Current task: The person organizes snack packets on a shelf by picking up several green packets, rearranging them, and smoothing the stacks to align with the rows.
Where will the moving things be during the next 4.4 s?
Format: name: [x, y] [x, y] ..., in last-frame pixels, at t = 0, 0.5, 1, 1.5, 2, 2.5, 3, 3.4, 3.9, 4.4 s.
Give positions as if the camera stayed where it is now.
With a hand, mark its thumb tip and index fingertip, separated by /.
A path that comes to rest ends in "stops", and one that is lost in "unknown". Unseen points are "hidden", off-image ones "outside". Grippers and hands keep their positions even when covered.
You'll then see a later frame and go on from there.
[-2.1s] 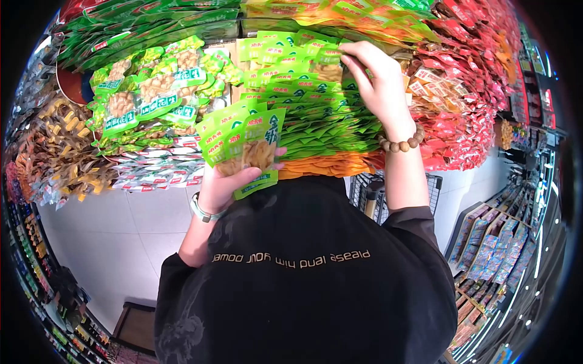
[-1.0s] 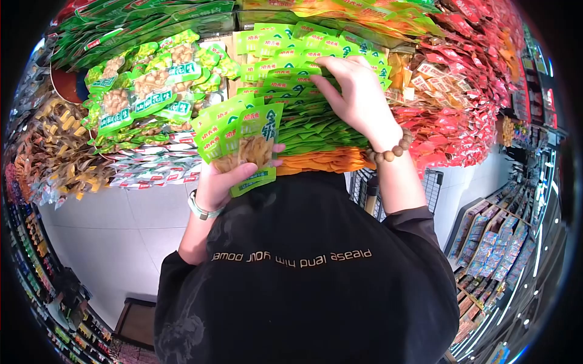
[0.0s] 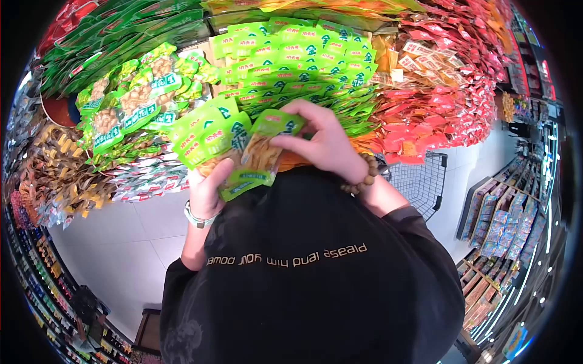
green snack packet: [267, 146] [402, 72] [391, 70] [364, 73] [351, 80] [346, 79] hidden hidden hidden hidden
green snack packet: [231, 153] [225, 148] [225, 149] [225, 150] [225, 149] [234, 156] [252, 157] [386, 123] [403, 119] [400, 124]
left hand: [225, 163]/[220, 135] [218, 151]/[223, 119] [219, 152]/[224, 118] [219, 153]/[224, 119] [219, 154]/[224, 119] [228, 161]/[222, 125] [228, 157]/[221, 131] [224, 151]/[230, 117] [231, 147]/[238, 113] [226, 150]/[234, 115]
right hand: [276, 144]/[276, 119] [416, 81]/[412, 69] [408, 73]/[402, 65] [367, 79]/[364, 74] [354, 85]/[355, 85] [347, 93]/[352, 81] [266, 152]/[259, 120] [400, 130]/[402, 107] [407, 128]/[414, 118] [405, 134]/[413, 125]

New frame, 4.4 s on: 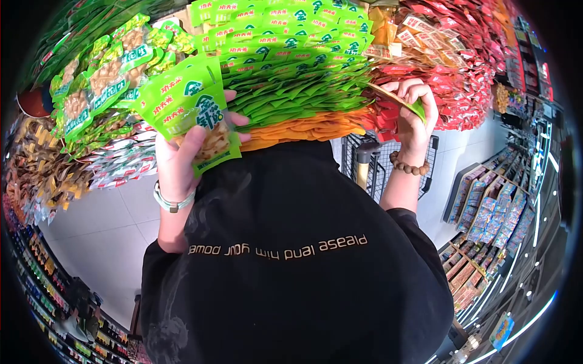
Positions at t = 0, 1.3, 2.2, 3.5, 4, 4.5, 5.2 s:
bunch of green snack packets: [187, 109] [192, 111] [196, 111] [179, 105] [173, 112] stops
green snack packet: [398, 100] [346, 97] [340, 97] hidden hidden hidden hidden
green snack packet: [205, 125] [207, 128] [210, 127] [306, 73] [313, 77] [302, 83] [297, 86]
left hand: [199, 124]/[209, 85] [204, 127]/[217, 90] [208, 128]/[218, 89] [194, 112]/[203, 85] [184, 125]/[192, 86] stops
right hand: [403, 111]/[412, 102] [363, 108]/[354, 91] [346, 107]/[342, 99] [335, 73]/[338, 57] [342, 80]/[348, 69] [332, 88]/[340, 73] [309, 92]/[304, 78]

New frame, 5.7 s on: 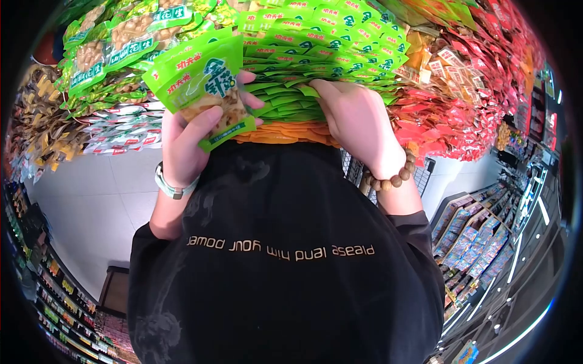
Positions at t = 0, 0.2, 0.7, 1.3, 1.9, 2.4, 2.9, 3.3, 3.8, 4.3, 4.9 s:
bunch of green snack packets: [202, 86] [193, 86] [197, 79] [217, 83] [259, 91] [201, 37] [224, 19] [224, 21] [247, 7] [242, 16] [237, 16]
green snack packet: [210, 95] [203, 95] [208, 90] [227, 93] [303, 107] [404, 28] outside outside outside outside [334, 2]
green snack packet: hidden hidden hidden hidden hidden [213, 49] [231, 32] [233, 33] [251, 17] [247, 26] [242, 26]
left hand: [215, 107]/[231, 67] [208, 106]/[224, 65] [211, 104]/[225, 59] [234, 105]/[240, 67] [266, 113]/[278, 99] [218, 54]/[227, 14] [238, 34]/[256, 6] [243, 43]/[259, 10] [254, 25]/[270, 5] [250, 35]/[265, 13] [250, 33]/[264, 9]
right hand: [327, 100]/[318, 88] [320, 103]/[316, 90] [313, 101]/[319, 95] [302, 105]/[313, 91] [304, 109]/[318, 78] [423, 41]/[434, 27] [370, 7]/outside [364, 4]/outside outside [375, 1]/outside [356, 7]/outside

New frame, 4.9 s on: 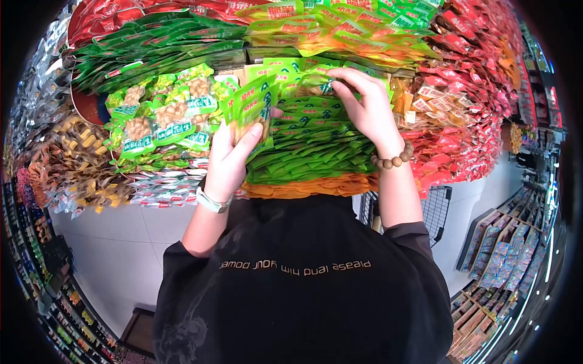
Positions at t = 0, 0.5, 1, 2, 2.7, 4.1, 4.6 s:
bunch of green snack packets: [250, 111] [223, 126] [279, 148] hidden hidden hidden hidden
green snack packet: [254, 118] [231, 133] [299, 155] [382, 84] [341, 87] hidden hidden
green snack packet: hidden hidden hidden [340, 143] [344, 133] [302, 155] [325, 178]
left hand: [260, 125]/[267, 102] [234, 134]/[237, 106] [293, 163]/[298, 147] [318, 151]/[334, 134] [322, 144]/[338, 124] [298, 163]/[302, 148] [315, 179]/[311, 163]
right hand: [334, 82]/[332, 74] [315, 94]/[315, 87] [301, 164]/[311, 115] [404, 81]/[398, 72] [351, 84]/[351, 76] [358, 110]/[363, 88] [331, 174]/[332, 156]

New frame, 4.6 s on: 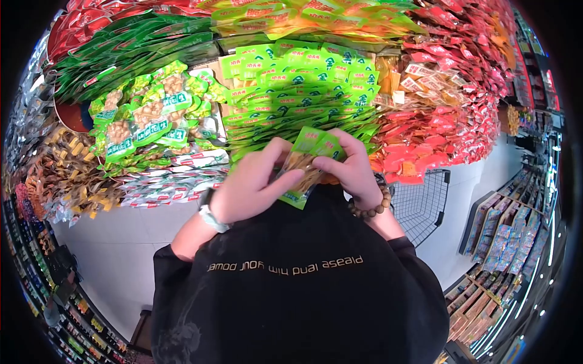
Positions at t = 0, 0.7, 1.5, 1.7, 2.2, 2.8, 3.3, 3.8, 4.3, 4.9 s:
green snack packet: [306, 166] [390, 70] [365, 61] [357, 69] [360, 64] [379, 55] [370, 59] [358, 52] hidden hidden
left hand: [294, 167]/[289, 151] outside outside unknown
right hand: [313, 162]/[314, 143] [399, 76]/[400, 62] [385, 63]/[385, 47] [379, 65]/[376, 50] [367, 79]/[358, 65] [399, 71]/[388, 55] [388, 68]/[373, 55] [367, 61]/[365, 57] [357, 73]/[361, 57] [330, 112]/[337, 82]

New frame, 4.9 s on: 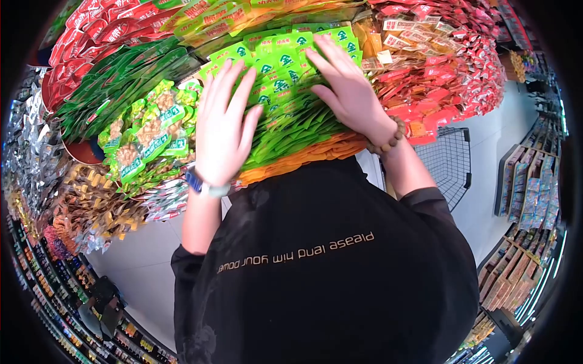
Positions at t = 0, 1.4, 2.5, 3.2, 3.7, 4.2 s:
left hand: [256, 105]/[254, 76] [261, 130]/[280, 118] [315, 197]/[305, 183] [290, 144]/[284, 103] [298, 149]/[286, 102] [309, 162]/[285, 110]
right hand: [314, 87]/[311, 56] [336, 107]/[318, 111] [344, 179]/[352, 155] [319, 147]/[325, 97] [319, 152]/[325, 96] [316, 146]/[323, 97]

